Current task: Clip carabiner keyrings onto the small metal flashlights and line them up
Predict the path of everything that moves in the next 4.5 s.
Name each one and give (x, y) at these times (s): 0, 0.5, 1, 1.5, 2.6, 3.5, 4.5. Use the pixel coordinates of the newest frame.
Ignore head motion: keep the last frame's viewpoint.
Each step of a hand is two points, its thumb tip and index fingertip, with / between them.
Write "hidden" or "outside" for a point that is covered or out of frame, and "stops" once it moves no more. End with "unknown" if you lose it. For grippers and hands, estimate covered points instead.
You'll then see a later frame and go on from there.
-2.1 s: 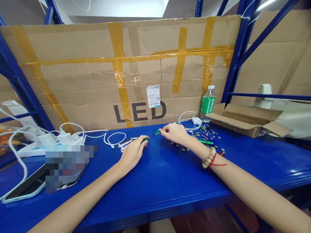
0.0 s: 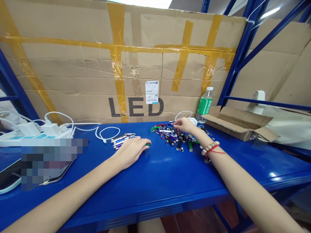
small green metal flashlight: (147, 144) (148, 144) (147, 144) (144, 141) (142, 141) (141, 139) (139, 137)
left hand: (148, 146)/(149, 145) (148, 146)/(150, 145) (148, 146)/(150, 145) (145, 143)/(145, 142) (143, 143)/(142, 140) (141, 141)/(141, 139) (141, 138)/(140, 136)
right hand: (174, 126)/(173, 126) (172, 130)/(169, 130) (170, 133)/(169, 132) (168, 127)/(167, 125) (144, 138)/(144, 139) (144, 133)/(144, 134) (145, 130)/(144, 131)

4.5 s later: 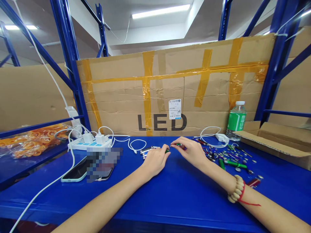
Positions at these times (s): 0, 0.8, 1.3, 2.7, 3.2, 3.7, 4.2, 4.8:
small green metal flashlight: (167, 150) (168, 153) (171, 155) (167, 150) (170, 155) (167, 159) (167, 156) (167, 151)
left hand: (169, 152)/(168, 150) (171, 153)/(172, 156) (171, 156)/(175, 160) (169, 150)/(172, 153) (171, 155)/(172, 162) (171, 159)/(171, 161) (171, 157)/(174, 155) (172, 151)/(175, 153)
right hand: (173, 144)/(172, 145) (173, 149)/(173, 150) (174, 155)/(176, 155) (170, 151)/(172, 151) (172, 155)/(174, 156) (171, 159)/(174, 158) (172, 155)/(174, 158) (171, 151)/(175, 152)

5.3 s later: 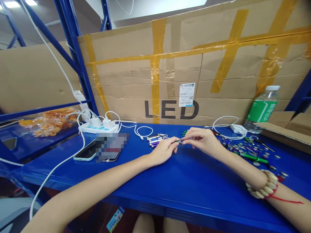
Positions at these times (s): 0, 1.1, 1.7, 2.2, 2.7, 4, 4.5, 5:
left hand: (178, 142)/(182, 147) (179, 145)/(182, 144) (178, 142)/(182, 141) (176, 138)/(179, 141) (179, 144)/(181, 147) (179, 144)/(181, 142) (180, 143)/(182, 143) (181, 146)/(182, 146)
right hand: (183, 142)/(182, 142) (178, 143)/(182, 147) (178, 140)/(183, 146) (182, 140)/(178, 137) (182, 143)/(181, 144) (178, 143)/(182, 145) (199, 124)/(200, 128) (217, 136)/(222, 137)

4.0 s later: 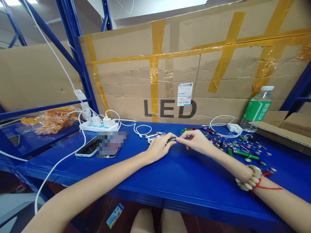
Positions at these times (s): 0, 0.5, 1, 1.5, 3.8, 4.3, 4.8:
left hand: (176, 141)/(178, 139) (177, 141)/(179, 140) (178, 143)/(178, 143) (177, 145)/(175, 142) (176, 145)/(175, 141) (175, 146)/(171, 144) (175, 142)/(170, 144)
right hand: (175, 140)/(179, 143) (196, 123)/(196, 127) (213, 135)/(218, 136) (200, 129)/(201, 131) unknown

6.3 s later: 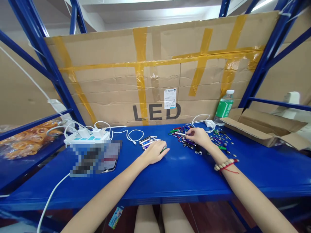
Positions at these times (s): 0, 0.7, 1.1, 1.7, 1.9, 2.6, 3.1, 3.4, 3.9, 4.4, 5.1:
left hand: (169, 149)/(165, 151) (166, 148)/(162, 149) (166, 150)/(163, 149) (165, 148)/(163, 148) (166, 148)/(163, 148) (165, 146)/(164, 147) (165, 145)/(165, 145) (164, 144)/(166, 145) (165, 147)/(167, 147) (164, 150)/(163, 152) (165, 144)/(168, 141)
right hand: (186, 137)/(186, 136) (167, 145)/(168, 146) (167, 145)/(167, 144) (169, 144)/(167, 144) (170, 141)/(166, 142) (168, 143)/(167, 143) (167, 140)/(167, 141) (167, 141)/(168, 142) (166, 146)/(168, 147) (166, 152)/(170, 158) (167, 143)/(172, 152)

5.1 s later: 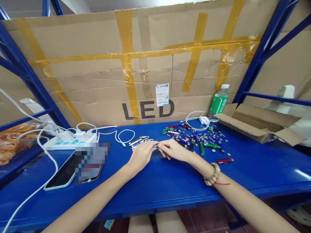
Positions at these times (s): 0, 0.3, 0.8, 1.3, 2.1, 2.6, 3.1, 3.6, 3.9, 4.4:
small green metal flashlight: (155, 146) (155, 144) (155, 146) (155, 149) (153, 144) (148, 146) (150, 145) (153, 143) (153, 144) (154, 147)
left hand: (155, 147)/(159, 143) (154, 145)/(157, 141) (155, 147)/(158, 146) (155, 150)/(158, 150) (156, 144)/(158, 143) (153, 143)/(154, 143) (154, 144)/(155, 143) (155, 145)/(157, 143) (154, 146)/(157, 145) (154, 148)/(156, 149)
right hand: (157, 145)/(163, 155) (157, 144)/(161, 148) (158, 145)/(158, 145) (157, 149)/(158, 149) (173, 130)/(175, 132) (174, 130)/(172, 127) (165, 128)/(166, 128) (156, 138)/(156, 139) (155, 143)/(156, 144) (154, 146)/(159, 152)

